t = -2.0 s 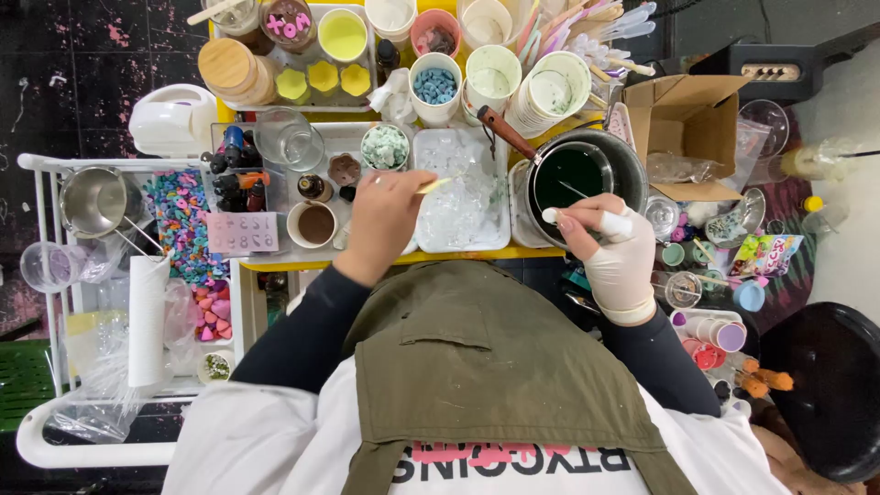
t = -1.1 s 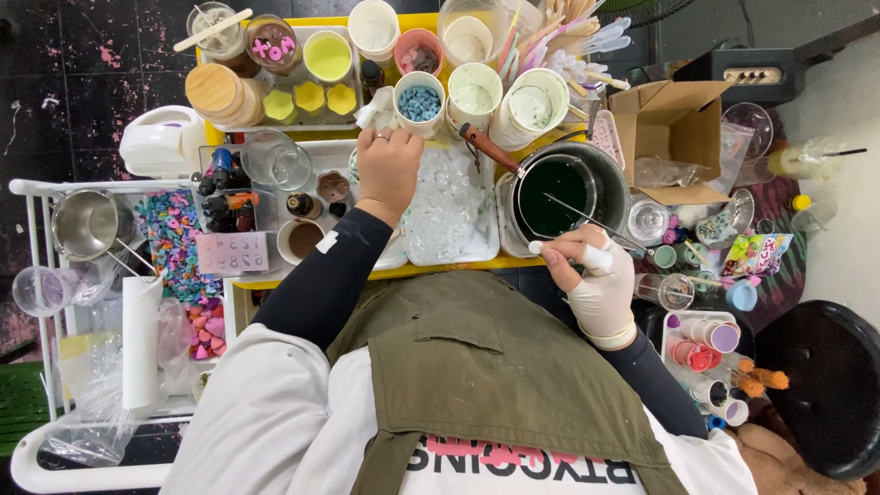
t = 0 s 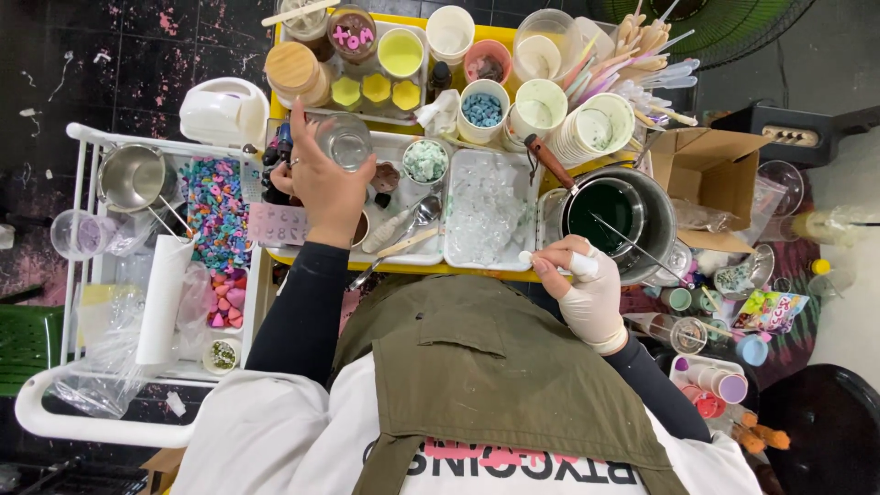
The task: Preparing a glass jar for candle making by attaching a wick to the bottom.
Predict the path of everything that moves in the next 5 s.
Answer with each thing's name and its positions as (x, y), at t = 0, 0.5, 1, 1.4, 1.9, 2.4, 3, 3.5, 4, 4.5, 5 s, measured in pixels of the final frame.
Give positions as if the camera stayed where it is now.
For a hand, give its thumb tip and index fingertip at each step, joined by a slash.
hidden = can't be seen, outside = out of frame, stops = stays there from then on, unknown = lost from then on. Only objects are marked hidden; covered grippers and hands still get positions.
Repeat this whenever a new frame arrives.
clear glass jar: (341, 142) (380, 185) (479, 266) (505, 289) (528, 302) (530, 303) (518, 284) (520, 277) (520, 272) (506, 266) (496, 252)
candle wick with white sticker base: (531, 257) (543, 253) (569, 260) (540, 276) (538, 306) (512, 289) (500, 270) (503, 265) (501, 261) (493, 257) (495, 252)
left hand: (373, 161)/(294, 104) (412, 197)/(360, 154) (471, 317)/(513, 232) (496, 335)/(523, 256) (511, 354)/(542, 235) (475, 327)/(538, 252) (463, 275)/(520, 233) (467, 271)/(518, 232) (465, 265)/(516, 228) (455, 241)/(508, 227) (444, 201)/(515, 225)
right hand: (537, 265)/(533, 259) (549, 261)/(547, 259) (576, 265)/(580, 266) (548, 301)/(552, 294) (553, 311)/(538, 313) (544, 321)/(623, 303) (498, 274)/(558, 200) (493, 273)/(586, 200) (496, 260)/(586, 194) (481, 260)/(489, 237) (530, 269)/(535, 248)

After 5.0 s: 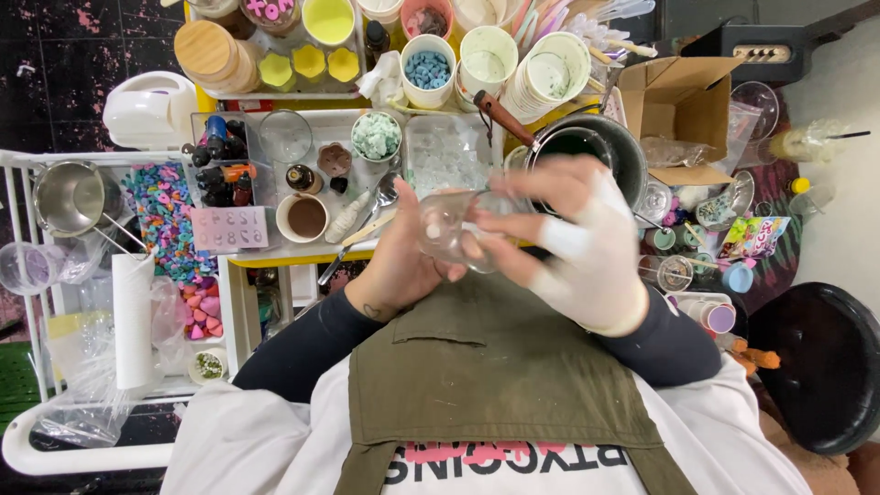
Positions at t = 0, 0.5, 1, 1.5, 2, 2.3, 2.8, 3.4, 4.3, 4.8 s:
clear glass jar: (458, 230) (453, 262) (450, 259) (451, 256) (445, 243) (439, 237) (445, 239) (449, 233) stops
left hand: (393, 184)/(475, 199) (429, 182)/(486, 238) (431, 186)/(480, 249) (431, 186)/(475, 247) (421, 179)/(476, 232) (404, 173)/(455, 223) (410, 176)/(455, 219) (415, 172)/(452, 209) (405, 169)/(448, 201) (406, 169)/(447, 201)
right hand: (487, 245)/(490, 222) (457, 314)/(443, 285) (460, 307)/(434, 265) (458, 294)/(439, 268) (463, 314)/(430, 242) (444, 309)/(419, 251) (444, 304)/(415, 246) (438, 295)/(417, 239) (427, 292)/(412, 236) (428, 297)/(413, 234)

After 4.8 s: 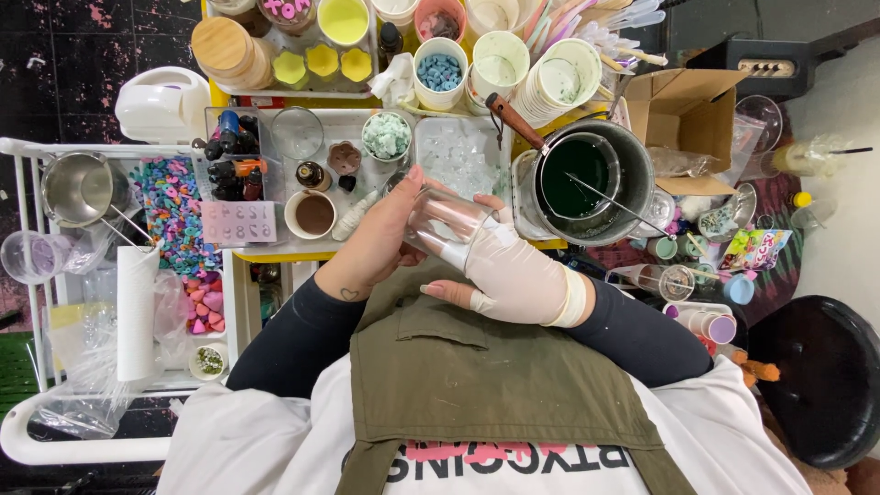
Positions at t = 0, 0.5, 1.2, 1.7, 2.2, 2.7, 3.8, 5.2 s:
clear glass jar: (448, 227) (446, 225) (442, 221) (436, 216) (433, 217) (437, 216) (439, 219) (444, 225)
left hand: (412, 168)/(451, 200) (412, 169)/(450, 201) (407, 167)/(440, 195) (399, 164)/(438, 186) (398, 167)/(432, 195) (399, 167)/(437, 193) (406, 171)/(437, 191) (408, 173)/(449, 188)
right hand: (431, 294)/(417, 232) (430, 300)/(416, 231) (429, 290)/(411, 228) (419, 289)/(407, 221) (416, 300)/(399, 225) (424, 297)/(404, 225) (424, 299)/(400, 224) (421, 258)/(416, 214)

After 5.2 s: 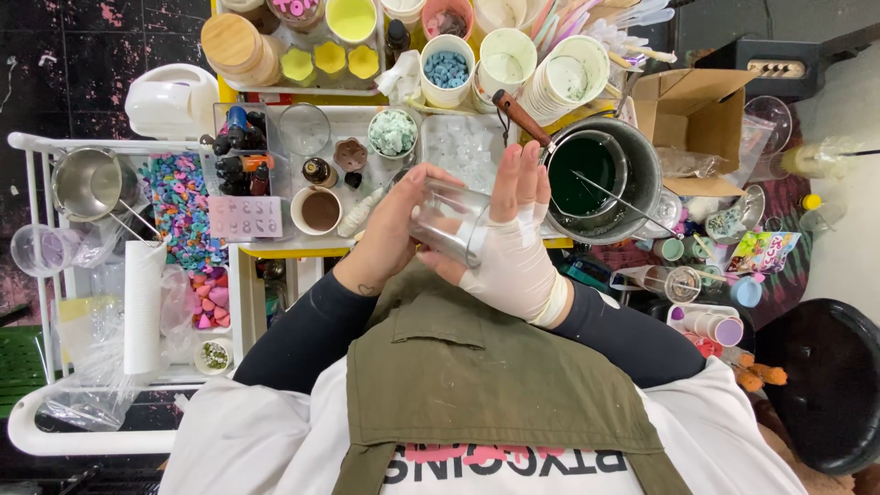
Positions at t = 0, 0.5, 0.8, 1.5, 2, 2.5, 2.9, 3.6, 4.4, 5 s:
left hand: (414, 168)/(454, 184) (421, 225)/(452, 187) (413, 264)/(448, 192) (415, 258)/(440, 194) (421, 275)/(447, 203) (385, 209)/(434, 185) (377, 179)/(450, 193) (397, 200)/(448, 198) (405, 193)/(446, 195) (399, 187)/(443, 190)
right hand: (425, 254)/(421, 209) (448, 259)/(438, 250) (448, 251)/(438, 237) (440, 251)/(430, 242) (441, 263)/(441, 255) (460, 244)/(446, 233) (438, 292)/(426, 230) (430, 306)/(423, 247) (443, 309)/(427, 252) (450, 294)/(428, 251)

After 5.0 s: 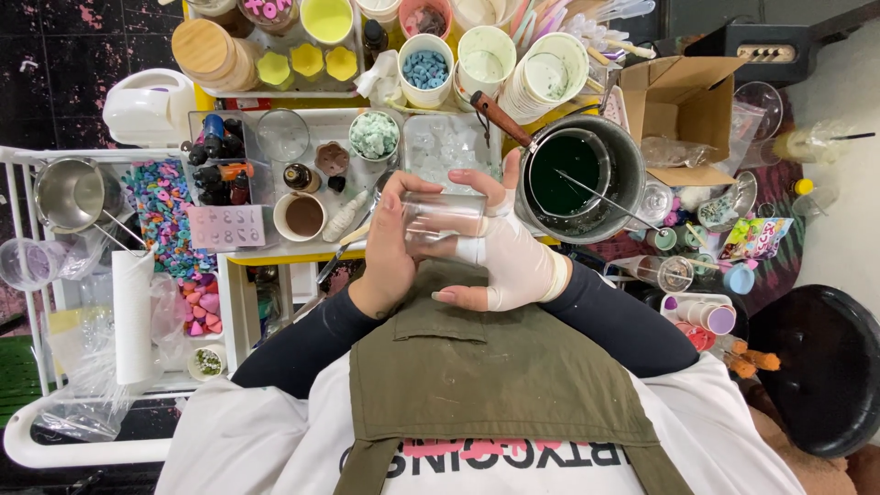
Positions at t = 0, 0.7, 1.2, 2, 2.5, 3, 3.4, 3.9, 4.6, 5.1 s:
clear glass jar: (443, 227) (446, 230) (461, 230) (438, 229) (433, 227) (427, 224) (431, 226) (426, 223) (429, 230) (422, 217)
left hand: (383, 191)/(429, 192) (398, 193)/(438, 199) (407, 197)/(448, 202) (390, 191)/(426, 199) (389, 194)/(416, 200) (378, 188)/(414, 195) (392, 194)/(413, 196) (375, 190)/(409, 188) (396, 206)/(419, 194) (373, 183)/(406, 185)
right hand: (438, 297)/(415, 254) (446, 310)/(435, 254) (457, 297)/(446, 260) (434, 298)/(425, 250) (426, 304)/(417, 239) (434, 310)/(421, 249) (425, 303)/(419, 246) (416, 303)/(415, 239) (422, 282)/(414, 228) (442, 268)/(436, 238)

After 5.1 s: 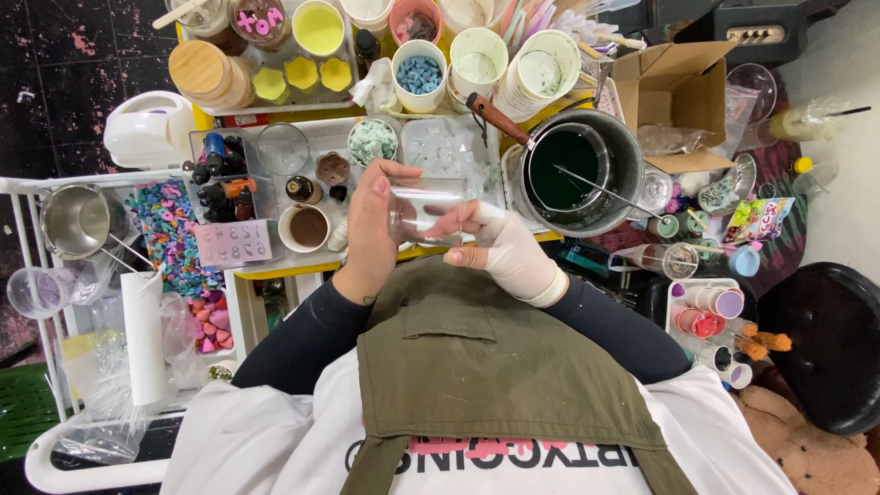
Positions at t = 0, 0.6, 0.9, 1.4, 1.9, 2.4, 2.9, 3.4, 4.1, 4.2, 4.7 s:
clear glass jar: (428, 210) (424, 211) (415, 208) (370, 221) (376, 226) (361, 247) (251, 250) (227, 267) (294, 249) (331, 255) (378, 243)
candle wick with white sticker base: (419, 213) (416, 215) (409, 216) (371, 229) (374, 232) (366, 252) (259, 259) (242, 271) (294, 253) (330, 257) (378, 246)
left hand: (377, 179)/(410, 179) (375, 177)/(406, 179) (364, 174)/(402, 176) (307, 176)/(360, 181) (321, 187)/(360, 196) (314, 199)/(347, 214) (187, 215)/(238, 221) (167, 233)/(222, 237) (245, 210)/(294, 217) (294, 208)/(328, 214) (355, 196)/(379, 205)
right hand: (450, 259)/(442, 231) (450, 254)/(437, 230) (447, 254)/(437, 225) (491, 228)/(484, 214) (409, 268)/(384, 222) (402, 262)/(408, 248) (325, 150)/(315, 145) (295, 123)/(279, 113) (316, 154)/(338, 153) (372, 161)/(394, 157) (478, 120)/(489, 119)

